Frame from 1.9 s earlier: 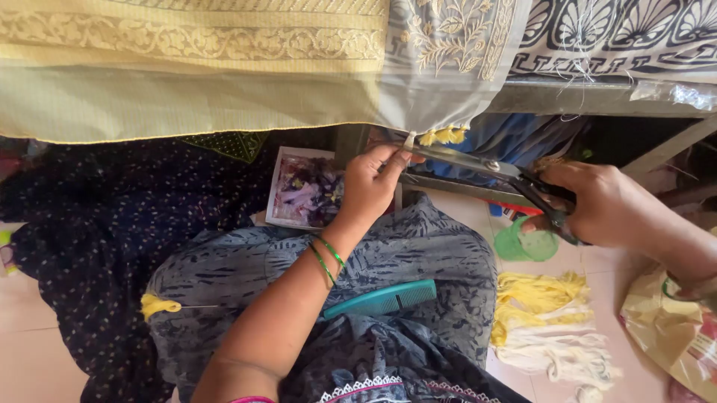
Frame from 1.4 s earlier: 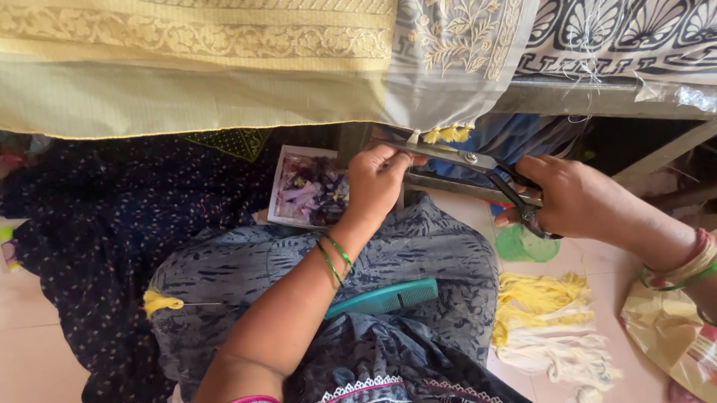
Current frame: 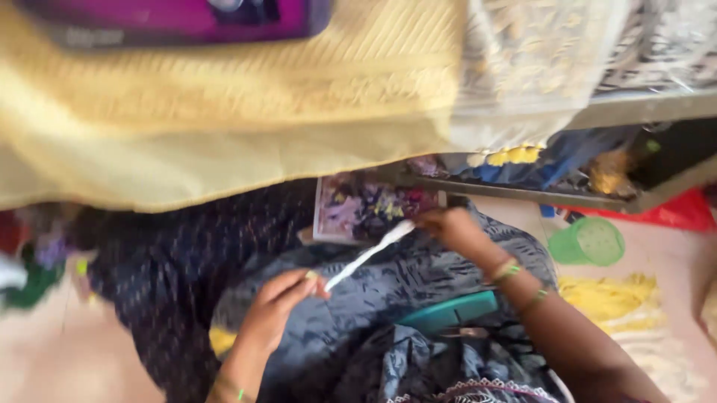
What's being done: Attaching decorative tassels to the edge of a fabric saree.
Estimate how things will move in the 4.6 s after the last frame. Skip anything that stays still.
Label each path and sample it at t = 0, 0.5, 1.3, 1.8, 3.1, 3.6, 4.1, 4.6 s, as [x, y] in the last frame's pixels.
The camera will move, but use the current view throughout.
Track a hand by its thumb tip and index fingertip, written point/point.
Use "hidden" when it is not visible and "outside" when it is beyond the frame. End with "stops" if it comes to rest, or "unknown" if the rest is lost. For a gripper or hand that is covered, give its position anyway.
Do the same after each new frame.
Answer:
white thread bundle: [367, 255] [487, 178] [511, 164] [448, 192] [434, 189] [422, 175] [405, 184] [416, 167]
left hand: [309, 282]/[320, 284] [368, 233]/[350, 237] [351, 188]/[347, 187] [416, 220]/[413, 223] [426, 133]/[430, 119] [425, 147]/[426, 134] [426, 142]/[436, 157] [430, 129]/[437, 139]
right hand: [425, 230]/[415, 220] [425, 190]/[422, 183] [621, 107]/[622, 96] [533, 139]/[516, 141] [451, 162]/[451, 168] [455, 157]/[448, 153] [444, 160]/[442, 158] [451, 134]/[462, 122]

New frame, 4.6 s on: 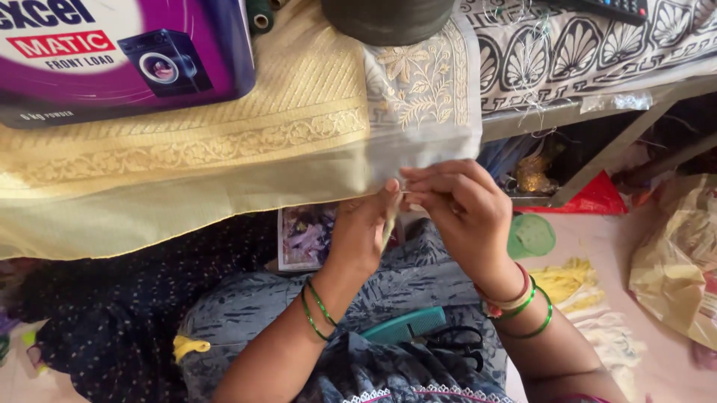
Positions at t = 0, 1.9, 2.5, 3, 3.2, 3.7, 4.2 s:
white thread bundle: [390, 222] [508, 230] [385, 228] [386, 242] [387, 236] [396, 237] [405, 238]
left hand: [393, 187]/[401, 194] [398, 201]/[408, 190] [386, 200]/[399, 204] [368, 196]/[374, 192] [387, 189]/[395, 194] [388, 202]/[380, 192] [401, 198]/[409, 202]
right hand: [413, 193]/[419, 184] [676, 348]/[665, 346] [413, 243]/[397, 230] [389, 192]/[381, 191] [392, 201]/[388, 198] [397, 190]/[385, 197] [404, 209]/[395, 218]

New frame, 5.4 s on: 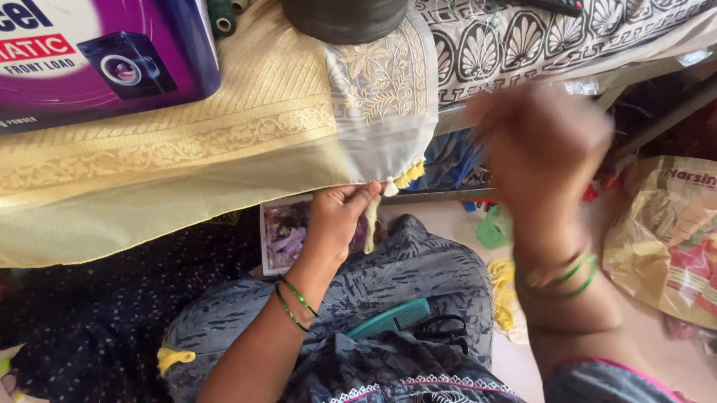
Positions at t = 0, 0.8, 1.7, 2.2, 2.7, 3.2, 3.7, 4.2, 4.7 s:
white thread bundle: [371, 222] [378, 220] [368, 231] [357, 234] [355, 231] [353, 228] [352, 225] hidden hidden
left hand: [377, 187]/[382, 187] [368, 182]/[377, 183] [365, 187]/[381, 186] [367, 191]/[378, 192] [366, 197]/[374, 197] [352, 194]/[349, 183] [357, 196]/[360, 192] [353, 199]/[351, 194] [358, 196]/[358, 195]
right hand: [485, 105]/[476, 111] [572, 260]/[561, 262] [401, 253]/[389, 211] [422, 217]/[412, 208] [369, 190]/[351, 189] [351, 174]/[351, 170] [381, 194]/[374, 183] [348, 190]/[337, 185] [358, 184]/[355, 176]

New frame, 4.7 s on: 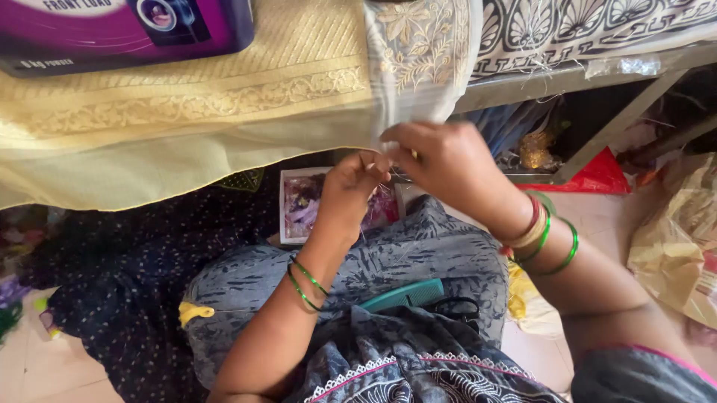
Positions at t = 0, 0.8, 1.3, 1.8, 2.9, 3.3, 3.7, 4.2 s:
white thread bundle: hidden hidden [373, 201] [387, 170] [375, 179] [374, 184] [391, 197] [386, 187]
left hand: [384, 164]/[384, 163] [375, 159]/[373, 158] [386, 161]/[386, 159] [392, 174]/[380, 175] [397, 168]/[390, 167] [395, 171]/[400, 165] [384, 168]/[382, 163] [387, 167]/[388, 167]
right hand: [388, 150]/[386, 140] [375, 139]/[367, 130] [401, 152]/[399, 148] [400, 155]/[396, 158] [401, 157]/[406, 153] [423, 168]/[410, 162] [400, 169]/[387, 156] [403, 166]/[403, 154]

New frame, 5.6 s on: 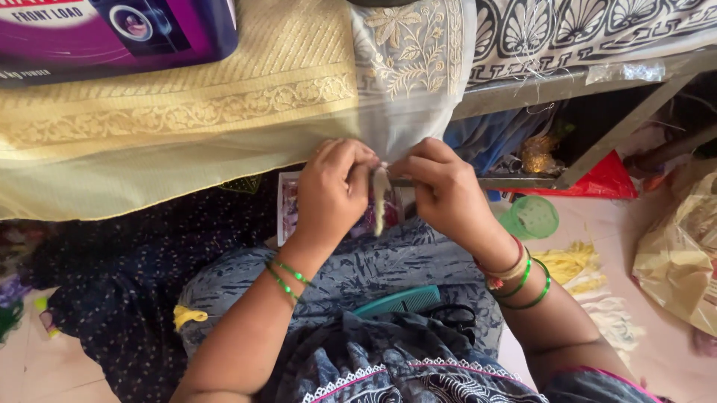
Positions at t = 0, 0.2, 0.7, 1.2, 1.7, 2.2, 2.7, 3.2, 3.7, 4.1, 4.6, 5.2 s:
black-handled scissors: [440, 318] [440, 318] [440, 318] [440, 318] [440, 318] [440, 318] [440, 318] [440, 318] [462, 328] [471, 332] [485, 252] [464, 222]
white thread bundle: [380, 199] [380, 186] [377, 218] [370, 198] [380, 205] [367, 209] [382, 196] [377, 195] [379, 192] [386, 161] [385, 189] [382, 188]
left hand: [371, 160]/[369, 161] [368, 157]/[362, 160] [386, 174]/[392, 163] [373, 167]/[377, 169] [385, 172]/[381, 172] [387, 173]/[386, 170] [365, 155]/[360, 161] [383, 188]/[383, 182] [377, 185]/[379, 180] [386, 173]/[381, 171] [370, 161]/[366, 162] [361, 168]/[359, 167]
right hand: [419, 177]/[397, 168] [428, 174]/[402, 166] [410, 171]/[405, 164] [393, 169]/[378, 156] [408, 175]/[401, 162] [403, 180]/[405, 161] [408, 164]/[419, 166] [399, 206]/[391, 201] [428, 303]/[416, 291] [504, 354]/[488, 332] [508, 307]/[507, 293] [489, 266]/[495, 257]

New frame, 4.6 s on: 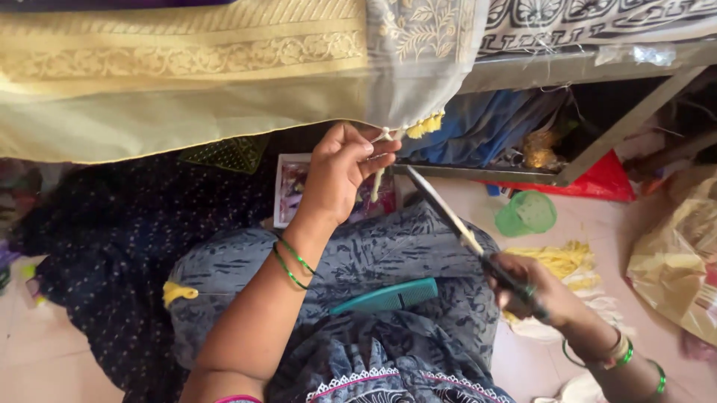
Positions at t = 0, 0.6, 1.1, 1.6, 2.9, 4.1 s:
black-handled scissors: [475, 246] [456, 213] [512, 182] [470, 159] [446, 315] [426, 317]
white thread bundle: [380, 174] [377, 173] [366, 167] [373, 166] [356, 184] [353, 196]
left hand: [367, 143]/[363, 144] [357, 150]/[355, 149] [388, 125]/[392, 123] [379, 139]/[388, 138] [357, 180]/[366, 183] [296, 172]/[310, 173]
right hand: [492, 303]/[493, 289] [477, 260]/[484, 252] [526, 240]/[537, 213] [496, 210]/[519, 182] [465, 339]/[462, 315] [426, 213]/[422, 210]

